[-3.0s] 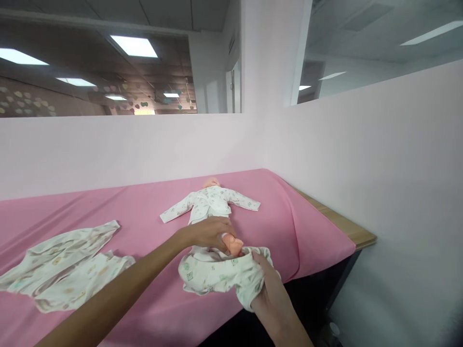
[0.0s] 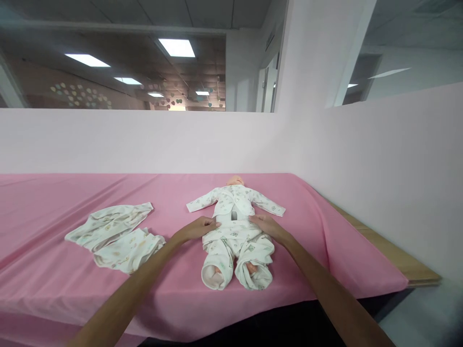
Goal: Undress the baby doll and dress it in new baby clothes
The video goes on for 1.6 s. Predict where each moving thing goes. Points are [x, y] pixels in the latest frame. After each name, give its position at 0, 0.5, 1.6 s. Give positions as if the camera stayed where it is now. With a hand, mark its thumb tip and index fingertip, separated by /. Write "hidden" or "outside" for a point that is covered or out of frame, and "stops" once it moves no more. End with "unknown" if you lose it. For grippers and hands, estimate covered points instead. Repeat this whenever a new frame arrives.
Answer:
left hand: [221, 228]/[210, 232] [213, 215]/[213, 217] [218, 202]/[220, 201]
right hand: [250, 216]/[254, 225] [258, 224]/[258, 227] [250, 202]/[246, 199]

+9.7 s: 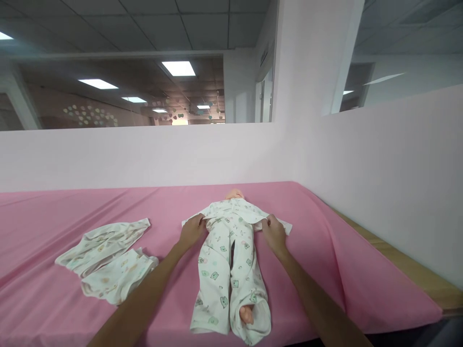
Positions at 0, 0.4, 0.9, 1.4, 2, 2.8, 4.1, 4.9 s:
left hand: [204, 219]/[205, 224] [211, 216]/[214, 218] [206, 229]/[209, 224] [202, 230]/[204, 229] [208, 224]/[211, 223] [219, 232]/[222, 237] [202, 230]/[206, 239] [202, 230]/[206, 237]
right hand: [265, 220]/[265, 226] [256, 220]/[251, 217] [258, 230]/[259, 230] [258, 229]/[262, 238] [255, 230]/[250, 226] [241, 231]/[243, 239] [249, 227]/[251, 227] [249, 226]/[250, 226]

